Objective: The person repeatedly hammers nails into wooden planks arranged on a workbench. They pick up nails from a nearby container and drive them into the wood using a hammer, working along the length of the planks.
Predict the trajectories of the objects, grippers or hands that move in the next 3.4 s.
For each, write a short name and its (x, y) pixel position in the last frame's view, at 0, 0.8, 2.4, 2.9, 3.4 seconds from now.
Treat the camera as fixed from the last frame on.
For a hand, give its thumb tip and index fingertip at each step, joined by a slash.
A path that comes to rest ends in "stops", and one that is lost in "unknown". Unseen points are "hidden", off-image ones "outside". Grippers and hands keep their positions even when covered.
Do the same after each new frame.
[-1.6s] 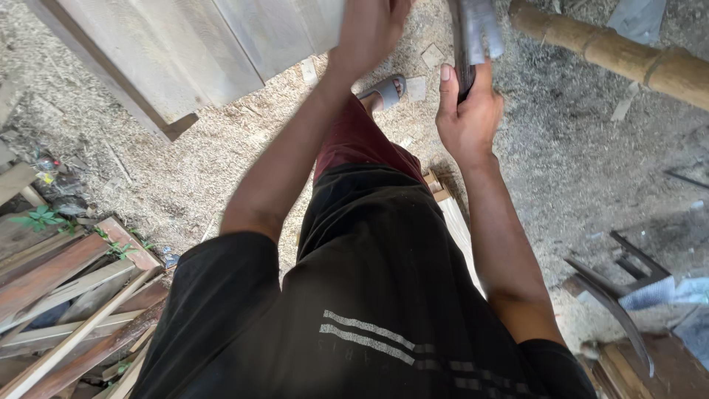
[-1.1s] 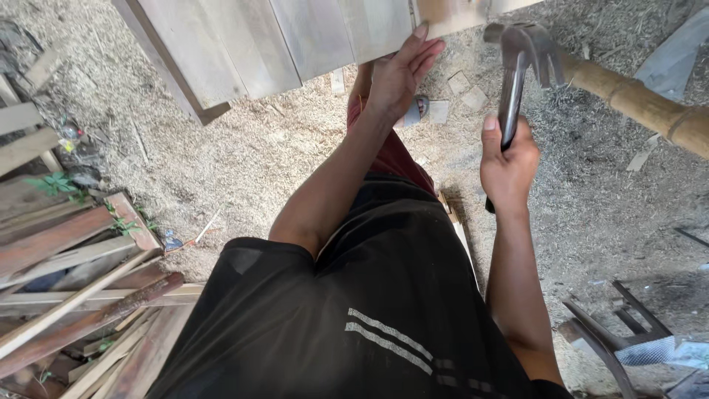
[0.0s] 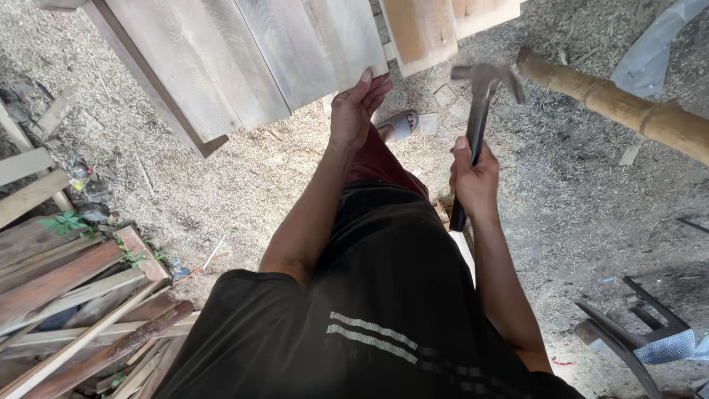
claw hammer with black handle: (475, 131) (433, 147) (444, 157) (463, 168) (443, 134)
left hand: (364, 79)/(379, 79) (372, 99)/(382, 94) (288, 11)/(295, 6) unknown
right hand: (460, 144)/(454, 160) (421, 154)/(425, 168) (432, 163)/(433, 177) (450, 174)/(445, 187) (432, 146)/(438, 159)

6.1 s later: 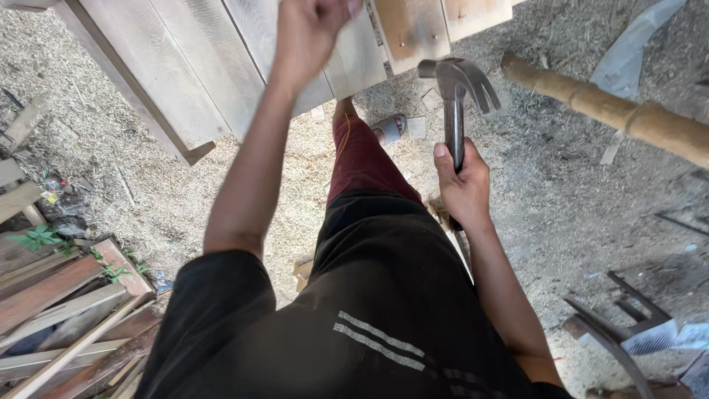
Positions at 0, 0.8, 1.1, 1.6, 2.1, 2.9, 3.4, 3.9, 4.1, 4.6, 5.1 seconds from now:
claw hammer with black handle: (454, 127) (404, 104) (399, 100) (436, 124) (437, 140) (379, 118) (422, 120) (474, 189) (466, 171) (403, 156) (344, 135)
left hand: (349, 10)/(351, 7) (361, 62)/(365, 54) (358, 67)/(363, 62) unknown
right hand: (438, 148)/(440, 162) (396, 127)/(412, 128) (399, 131)/(417, 126) (423, 142)/(431, 153) (425, 159)/(432, 172) (376, 140)/(391, 136) (412, 146)/(423, 153) (457, 194)/(459, 202) (449, 176)/(450, 193) (390, 168)/(394, 184) (330, 157)/(342, 155)

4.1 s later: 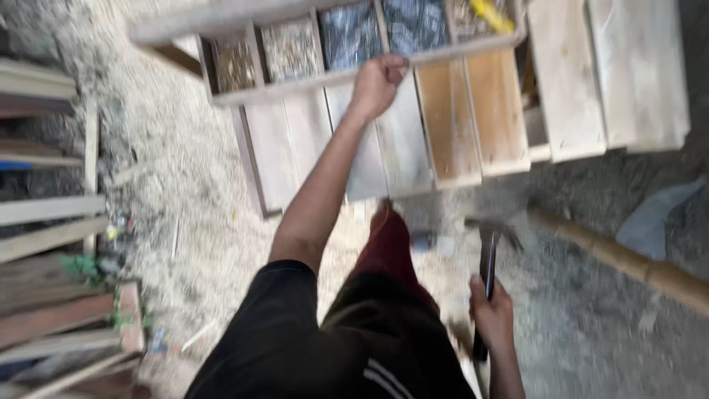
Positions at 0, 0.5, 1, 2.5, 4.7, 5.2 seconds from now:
claw hammer with black handle: (487, 272) (436, 243) (392, 216) (415, 270) (421, 283) (422, 269)
left hand: (395, 68)/(398, 63) (373, 173)/(373, 171) (369, 175)/(370, 171) (359, 149)/(355, 146) unknown
right hand: (472, 273)/(472, 290) (423, 250)/(424, 265) (378, 230)/(388, 231) (397, 279)/(398, 292) (403, 285)/(402, 287) (406, 283)/(405, 287)

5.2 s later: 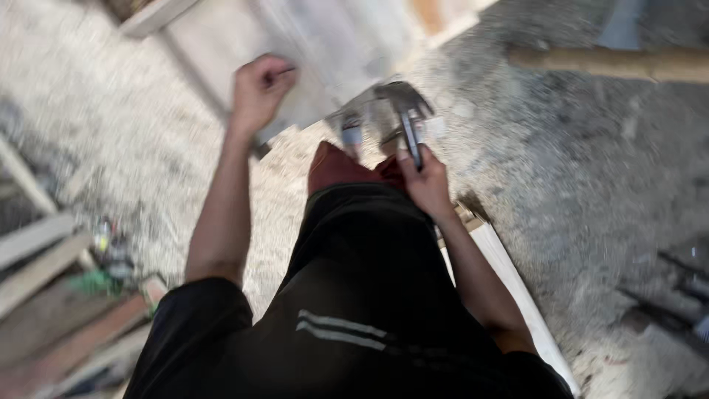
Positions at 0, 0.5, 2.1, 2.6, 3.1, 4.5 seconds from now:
claw hammer with black handle: (410, 135) (343, 111) (394, 122) (460, 161) (425, 100) (295, 124)
small steel nail: (286, 70) (297, 94) hidden hidden hidden hidden
left hand: (283, 89)/(281, 84) (294, 97)/(294, 92) outside unknown
right hand: (401, 155)/(402, 161) (340, 133)/(351, 135) (388, 136)/(397, 142) (449, 170)/(445, 185) (416, 119)/(418, 128) (304, 145)/(318, 138)

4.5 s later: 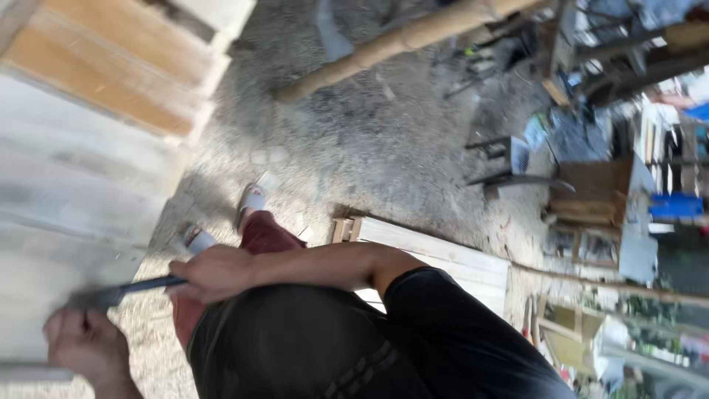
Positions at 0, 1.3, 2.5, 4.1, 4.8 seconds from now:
claw hammer with black handle: (142, 287) (130, 282) (310, 173) (322, 60) outside
left hand: (86, 308)/(90, 295) (85, 297)/(77, 291) outside outside (243, 25)/(251, 31)
right hand: (169, 301)/(179, 280) (172, 296)/(165, 283) (306, 184)/(312, 194) (318, 56)/(318, 75) outside

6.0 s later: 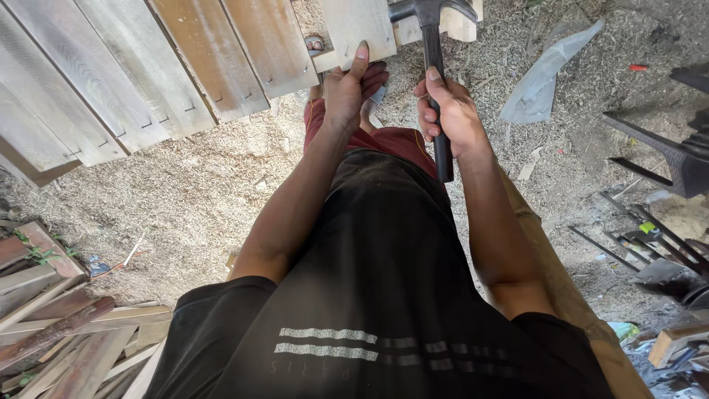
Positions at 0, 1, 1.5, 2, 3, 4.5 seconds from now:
claw hammer with black handle: (435, 78) (445, 83) (429, 73) (406, 40) (428, 63) (322, 20)
left hand: (364, 48)/(376, 60) (364, 49)/(378, 62) (361, 49)/(374, 57) (366, 50)/(376, 59) (361, 46)/(373, 58) (310, 71)/(315, 79)
right hand: (432, 73)/(420, 95) (428, 106)/(429, 113) (424, 97)/(420, 106) (407, 57)/(410, 76) (433, 92)/(447, 81) (327, 33)/(347, 39)

